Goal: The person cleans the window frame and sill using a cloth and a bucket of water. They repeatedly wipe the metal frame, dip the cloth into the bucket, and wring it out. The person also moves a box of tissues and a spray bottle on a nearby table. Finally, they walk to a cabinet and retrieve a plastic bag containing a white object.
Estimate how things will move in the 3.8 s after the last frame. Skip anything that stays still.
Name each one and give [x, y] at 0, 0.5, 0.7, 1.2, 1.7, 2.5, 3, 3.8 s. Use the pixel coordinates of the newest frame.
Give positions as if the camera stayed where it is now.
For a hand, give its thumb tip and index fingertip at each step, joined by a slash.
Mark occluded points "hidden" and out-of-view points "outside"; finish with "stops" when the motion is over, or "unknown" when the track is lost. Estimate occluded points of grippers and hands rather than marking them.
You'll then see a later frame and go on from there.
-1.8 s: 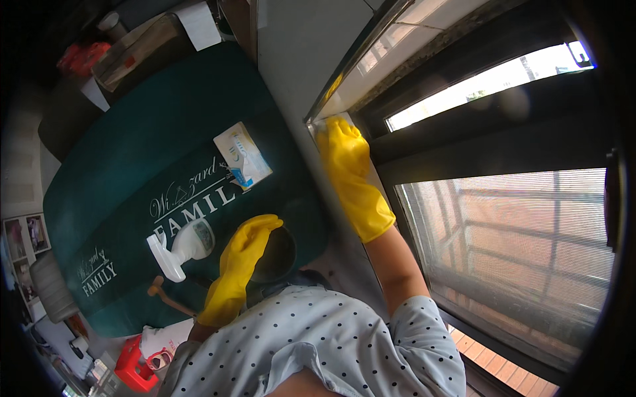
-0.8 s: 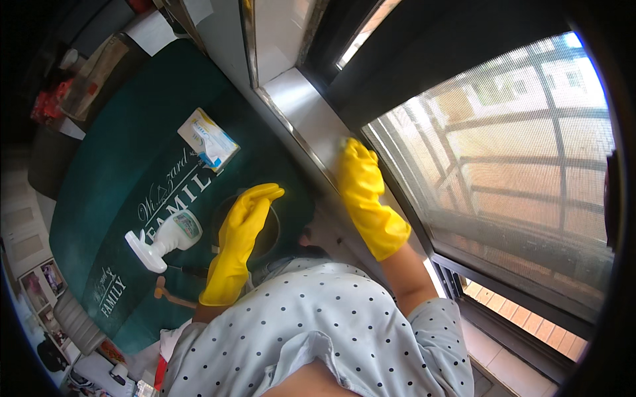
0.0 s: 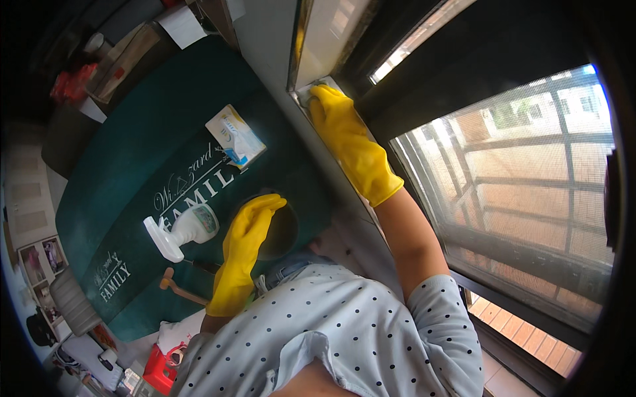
small grey cloth: [308, 98] [325, 120] [367, 188] [381, 188] [394, 188] [396, 219] [412, 247] [392, 181]
left hand: [266, 213]/[271, 201] [281, 204]/[289, 192] [288, 214]/[295, 203] [275, 216]/[283, 204] [289, 207]/[302, 198] [320, 224]/[331, 212] [328, 228]/[337, 218] [307, 217]/[318, 205]
right hand: [311, 106]/[313, 93] [315, 143]/[313, 133] [360, 211]/[356, 200] [348, 136]/[351, 122] [389, 206]/[389, 189] [400, 235]/[404, 217] [417, 256]/[425, 249] [382, 202]/[382, 185]

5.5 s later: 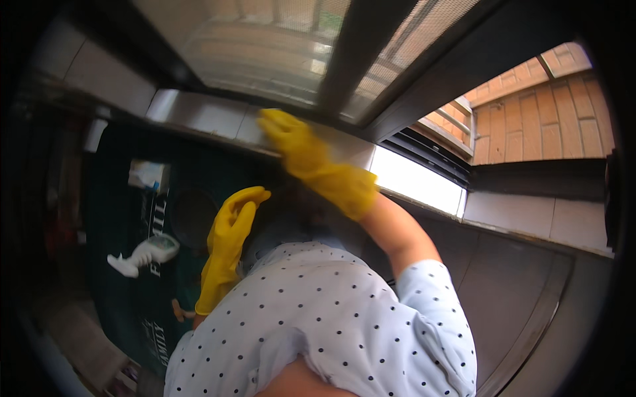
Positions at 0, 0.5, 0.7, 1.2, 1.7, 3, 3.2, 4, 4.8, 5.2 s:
small grey cloth: hidden hidden [419, 184] [427, 169] [445, 235] [438, 179] [456, 180] hidden [442, 206] [434, 208]
left hand: [252, 206]/[257, 191] [267, 173]/[278, 163] [296, 171]/[306, 161] [335, 177]/[347, 170] [341, 176]/[352, 168] [396, 203]/[399, 198] [384, 198]/[388, 194] [354, 186]/[359, 177] [434, 202]/[428, 202] [428, 203]/[428, 208]
right hand: [285, 140]/[266, 120] [364, 168]/[356, 151] [421, 185]/[420, 170] [419, 184]/[421, 169] [449, 239]/[452, 228] [432, 193]/[434, 180] [443, 189]/[446, 182] [446, 224]/[448, 223] [453, 204]/[448, 192] [435, 212]/[440, 198]

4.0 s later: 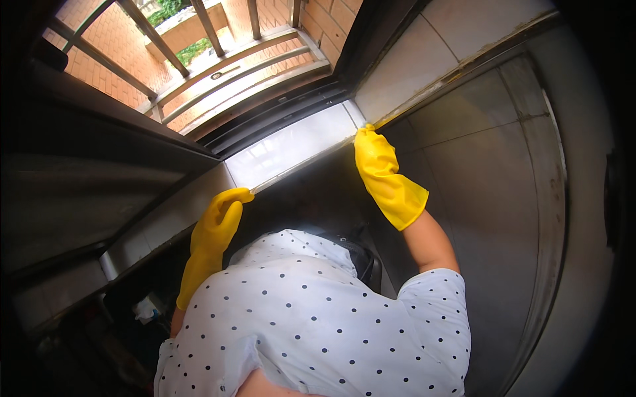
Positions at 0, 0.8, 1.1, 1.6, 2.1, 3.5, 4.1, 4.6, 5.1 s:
small grey cloth: hidden [316, 150] [317, 155] [327, 158] [317, 157] [381, 154] [332, 162] [262, 182] [211, 260]
left hand: [237, 209]/[238, 195] [299, 158]/[303, 158] [303, 160]/[314, 159] [252, 183]/[267, 174] [227, 207]/[242, 193] [214, 223]/[224, 213] [205, 232]/[217, 214] [192, 265]/[197, 246] [211, 302]/[210, 289]
right hand: [368, 140]/[370, 137] [323, 137]/[312, 130] [319, 158]/[316, 141] [339, 154]/[326, 146] [335, 156]/[318, 149] [377, 156]/[377, 143] [331, 143]/[317, 140] [253, 163]/[243, 170] [193, 254]/[195, 258]

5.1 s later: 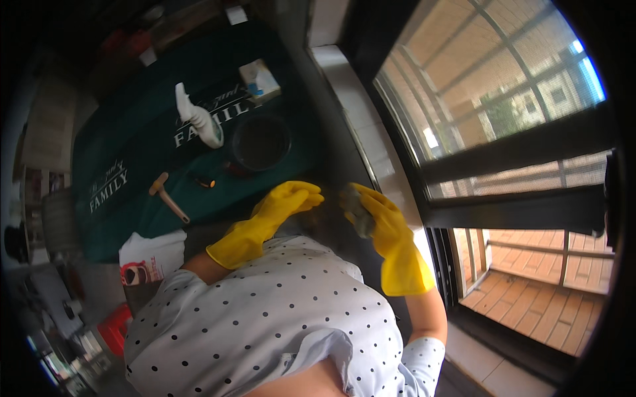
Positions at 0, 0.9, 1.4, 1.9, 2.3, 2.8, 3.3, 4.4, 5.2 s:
small grey cloth: [356, 209] [292, 168] [267, 152] [264, 144] [260, 125] [260, 142] [257, 130] [268, 144] [259, 143]
left hand: [303, 191]/[312, 189] [225, 174]/[233, 168] [253, 161]/[252, 153] [259, 149]/[252, 141] [242, 119]/[242, 115] [242, 151]/[243, 141] [265, 141]/[255, 115] [252, 141]/[267, 136] [260, 151]/[255, 139]
right hand: [369, 195]/[355, 188] [272, 161]/[272, 154] [278, 145]/[275, 142] [282, 143]/[277, 136] [263, 141]/[259, 124] [269, 143]/[269, 137] [253, 119]/[259, 116] [252, 158]/[252, 151] [262, 141]/[257, 133]

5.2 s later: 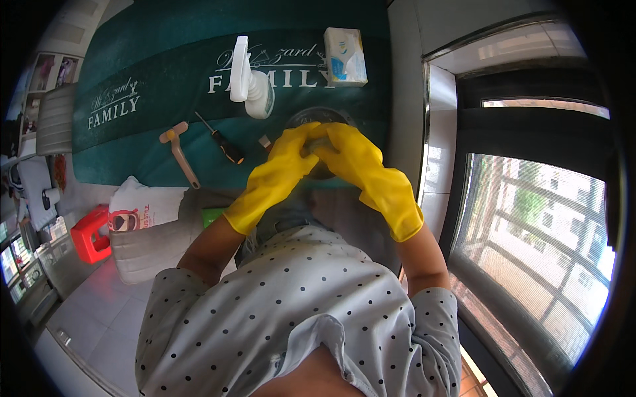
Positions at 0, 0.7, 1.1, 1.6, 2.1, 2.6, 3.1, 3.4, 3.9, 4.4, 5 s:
small grey cloth: [316, 145] [323, 139] [333, 143] [332, 145] [331, 148] [331, 150] [323, 153] [344, 171] [351, 183] [355, 197] [320, 154]
left hand: [313, 155]/[312, 133] [319, 151]/[320, 138] [300, 146]/[298, 128] [330, 129]/[332, 129] [327, 130]/[328, 129] [335, 163]/[327, 126] [322, 168]/[310, 149] [345, 187]/[336, 172] [349, 201]/[349, 185] [354, 204]/[351, 190] [325, 172]/[320, 154]
right hand: [322, 148]/[319, 132] [327, 131]/[311, 125] [328, 134]/[317, 127] [315, 136]/[314, 125] [308, 144]/[306, 134] [332, 154]/[332, 135] [368, 135]/[341, 124] [367, 126]/[334, 111] [367, 139]/[351, 112] [363, 124]/[340, 103] [323, 163]/[321, 143]

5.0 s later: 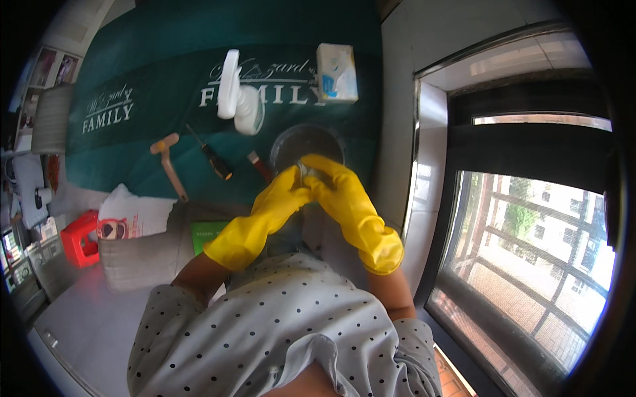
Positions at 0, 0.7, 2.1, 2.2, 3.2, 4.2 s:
small grey cloth: [307, 173] [360, 54] [347, 132] [347, 132] [357, 41] [302, 1]
white and blue tissue pack: [337, 74] [337, 75] [352, 69] [352, 69] [142, 37] [90, 103]
left hand: [311, 190]/[308, 173] [326, 91]/[314, 79] [338, 75]/[334, 82] [340, 76]/[336, 82] [125, 92]/[113, 75] [92, 144]/[91, 141]
right hand: [309, 182]/[308, 162] [365, 55]/[363, 49] [353, 138]/[348, 131] [352, 138]/[348, 131] [358, 42]/[363, 39] [307, 3]/outside

